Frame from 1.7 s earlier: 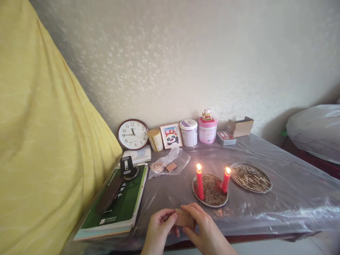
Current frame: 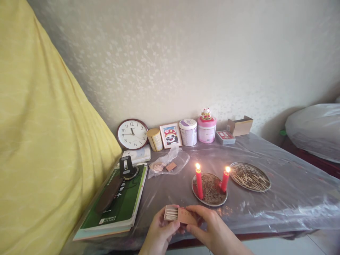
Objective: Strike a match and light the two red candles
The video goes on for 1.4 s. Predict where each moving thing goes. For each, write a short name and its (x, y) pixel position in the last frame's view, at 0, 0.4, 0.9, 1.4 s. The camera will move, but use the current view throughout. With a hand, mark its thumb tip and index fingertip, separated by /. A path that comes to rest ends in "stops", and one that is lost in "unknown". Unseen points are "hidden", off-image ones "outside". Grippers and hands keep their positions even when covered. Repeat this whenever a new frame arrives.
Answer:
small brown matchbox: (182, 215) (179, 222) (180, 224) (181, 228)
left hand: (178, 222)/(178, 208) (189, 232)/(185, 215) (191, 235)/(189, 218) (195, 240)/(192, 224)
right hand: (191, 226)/(183, 212) (189, 223)/(182, 223) (189, 225)/(182, 229) (189, 227)/(186, 236)

